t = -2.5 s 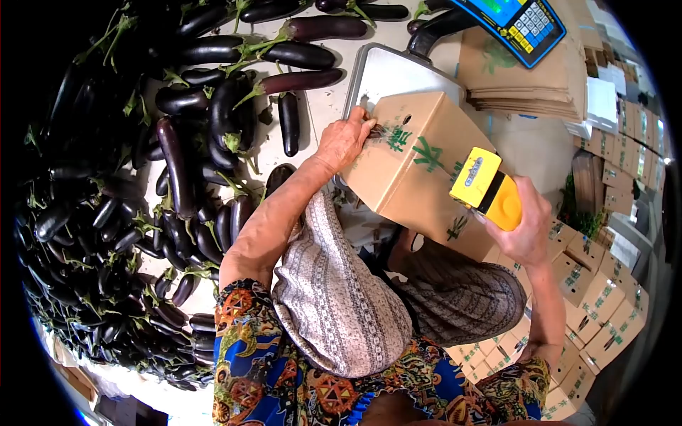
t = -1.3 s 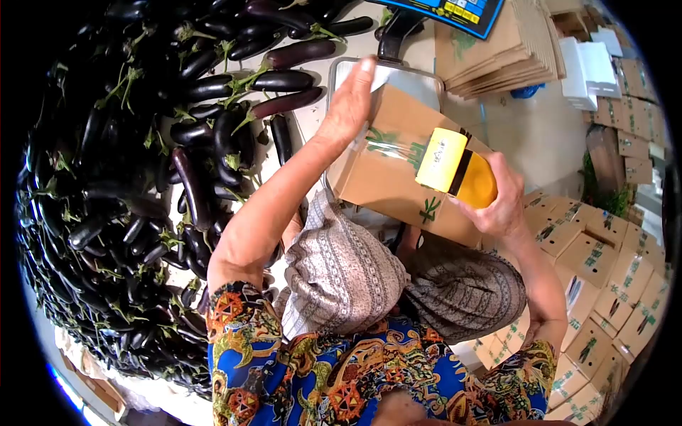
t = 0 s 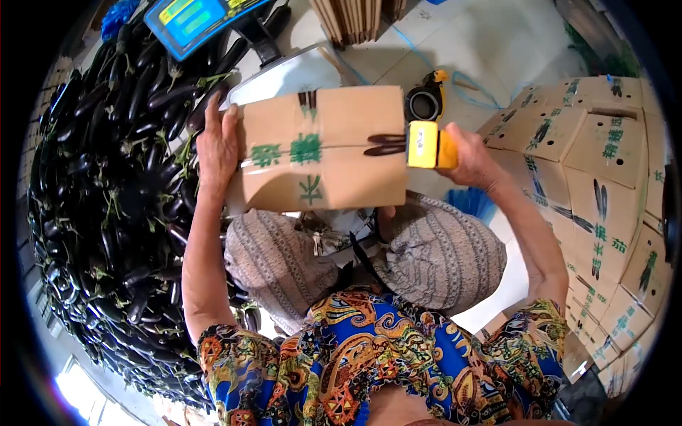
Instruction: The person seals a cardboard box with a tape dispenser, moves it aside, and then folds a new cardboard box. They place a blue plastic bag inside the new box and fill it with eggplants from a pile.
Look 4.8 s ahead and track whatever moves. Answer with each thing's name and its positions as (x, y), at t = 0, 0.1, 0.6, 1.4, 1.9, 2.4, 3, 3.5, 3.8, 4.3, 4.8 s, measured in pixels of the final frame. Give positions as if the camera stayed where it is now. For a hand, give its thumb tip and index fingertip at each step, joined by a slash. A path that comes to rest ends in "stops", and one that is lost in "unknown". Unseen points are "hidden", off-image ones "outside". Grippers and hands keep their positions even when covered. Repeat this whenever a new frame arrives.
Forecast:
yellow tape dispenser: (432, 146) (425, 153) (433, 158) (409, 151) (454, 173) stops
left hand: (232, 108)/(219, 93) (233, 107)/(219, 93) (235, 105)/(217, 93) (237, 104)/(219, 91) (249, 110)/(227, 84) (316, 123)/(301, 85) (215, 155)/(234, 136) (227, 237)/(237, 234) (225, 252)/(235, 248) (216, 261)/(224, 259) (240, 154)/(252, 152)
right hand: (430, 165)/(444, 133) (424, 170)/(437, 138) (438, 169)/(445, 147) (418, 163)/(421, 147) (326, 138)/(336, 84) (338, 133)/(337, 90) (421, 97)/(389, 99) (404, 132)/(367, 145) (404, 134)/(372, 144) (408, 140)/(381, 149) (412, 143)/(388, 147)

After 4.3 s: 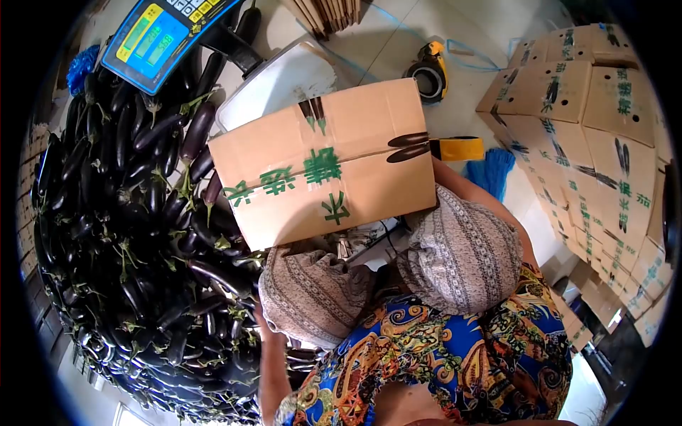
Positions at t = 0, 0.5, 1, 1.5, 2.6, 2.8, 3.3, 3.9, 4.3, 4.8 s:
taped cardboard box with green print: (324, 165) (330, 161) (345, 155) (388, 104) hidden hidden hidden hidden hidden hidden
left hand: (241, 287)/(249, 282) (237, 180)/(249, 173) (250, 165)/(263, 160) (216, 118)/(259, 103) unknown
right hand: (409, 125)/(382, 140) (413, 127)/(389, 135) (421, 125)/(396, 129) (533, 59)/(482, 33) unknown

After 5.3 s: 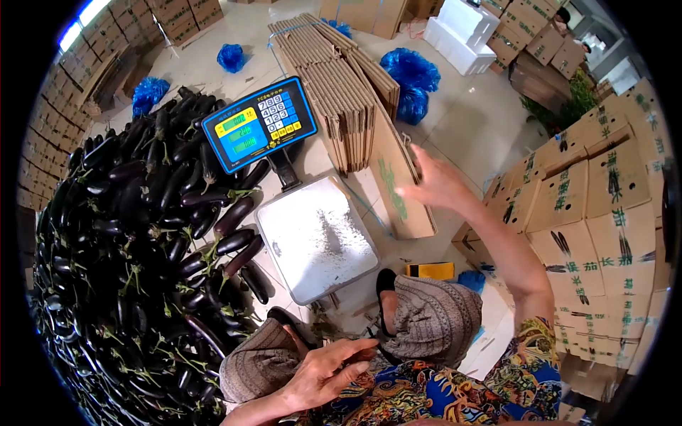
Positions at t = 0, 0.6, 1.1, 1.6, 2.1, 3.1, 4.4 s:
folding cardboard box with leaf print: (392, 154) (474, 172) (354, 268) (345, 271) (322, 266) (315, 269) (317, 263)
left hand: (367, 365)/(372, 341) (372, 359)/(377, 336) (224, 240)/(220, 205) (242, 237)/(232, 204) (262, 318)/(247, 272) (237, 276)/(225, 256) (235, 273)/(229, 255)
right hand: (407, 183)/(415, 157) (544, 248)/(535, 240) (382, 321)/(390, 295) (364, 299)/(367, 291) (386, 223)/(390, 209) (391, 252)/(390, 247) (390, 188)/(384, 160)

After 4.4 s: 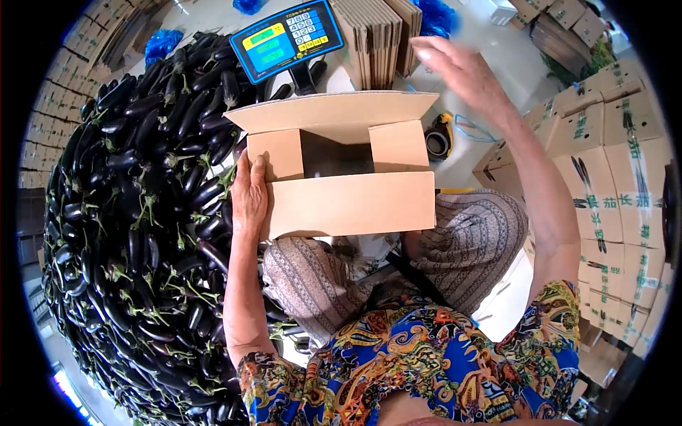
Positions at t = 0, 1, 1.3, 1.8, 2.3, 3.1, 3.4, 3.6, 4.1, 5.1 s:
yellow tape dispenser: (454, 191) (454, 191) (454, 191) (454, 191) (454, 191) (467, 185) (479, 173) (503, 119) (255, 140) (186, 205)
folding cardboard box with leaf print: (341, 168) (338, 170) (340, 167) (348, 176) (341, 180) (341, 191) (338, 185) (338, 181) (346, 177) (348, 176)
left hand: (260, 157)/(253, 144) (260, 144)/(265, 130) (242, 138)/(261, 126) (264, 137)/(265, 128) (262, 138)/(261, 133) (257, 133)/(258, 128) (260, 133)/(259, 129) (260, 132)/(260, 128) (257, 143)/(257, 133) (254, 154)/(270, 173)
right hand: (422, 60)/(414, 46) (380, 143)/(391, 109) (377, 141)/(383, 105) (377, 138)/(384, 103) (452, 95)/(441, 98) (459, 214)/(455, 191) (469, 196)/(473, 183) (489, 153)/(491, 128) (370, 172)/(368, 110) (329, 180)/(316, 129)

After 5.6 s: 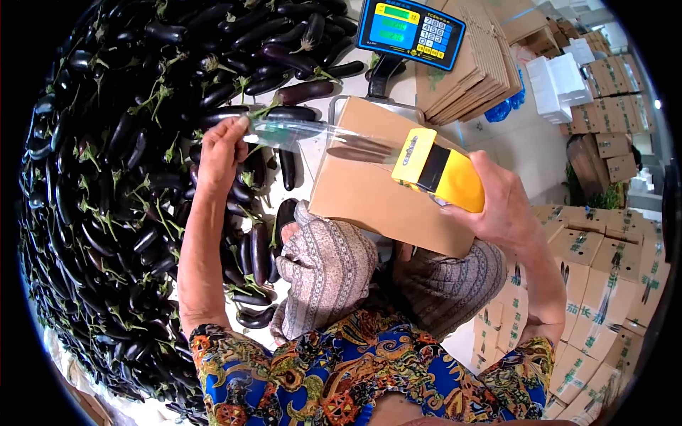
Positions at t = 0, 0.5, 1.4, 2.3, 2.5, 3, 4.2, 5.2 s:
yellow tape dispenser: (438, 173) (431, 174) (446, 178) (492, 208) (495, 217) (476, 215) (482, 215) (454, 239)
folding cardboard box with leaf print: (389, 179) (389, 179) (385, 182) (412, 184) (414, 184) (423, 185) (428, 188) (446, 186)
left hand: (245, 116)/(245, 131) (286, 137)/(287, 152) (326, 123)/(331, 125) (378, 115)/(363, 89) (378, 114)/(361, 87) (379, 109)/(365, 87) (376, 106)/(364, 84) (383, 104)/(368, 84)
right hand: (445, 207)/(465, 159) (442, 204)/(456, 159) (444, 199)/(454, 157) (501, 229)/(518, 201) (499, 238)/(515, 213) (473, 232)/(486, 209) (461, 216)/(460, 211) (479, 185)/(467, 173)

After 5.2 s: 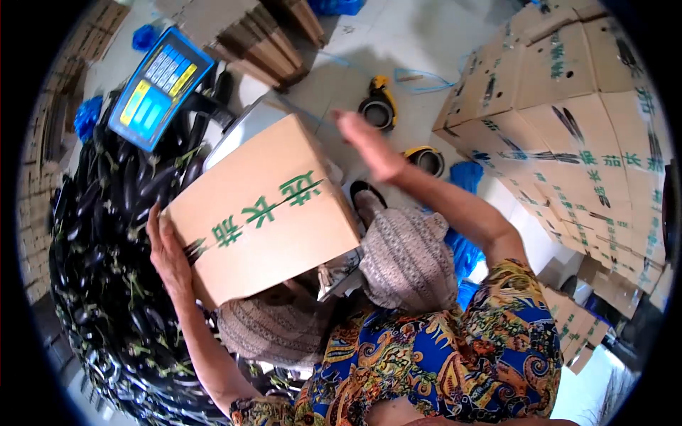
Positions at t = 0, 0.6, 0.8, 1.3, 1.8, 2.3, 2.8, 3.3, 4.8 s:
folding cardboard box with leaf print: (261, 211) (261, 205) (259, 208) (239, 215) (209, 238) (224, 267) (249, 205) (267, 204) (307, 209)
left hand: (162, 219)/(154, 204) (156, 226)/(174, 204) (154, 229)/(183, 212) (146, 260)/(169, 237) (139, 289)/(148, 263) (148, 270)/(152, 231) (200, 224)/(195, 213) (213, 228)/(222, 216) (222, 301)/(223, 300)
right hand: (340, 125)/(330, 117) (307, 126)/(294, 129) (309, 124)/(294, 138) (290, 124)/(277, 133) (262, 107)/(254, 114) (270, 307)/(267, 299) (244, 162)/(261, 140) (305, 127)/(308, 112) (305, 194)/(302, 167)

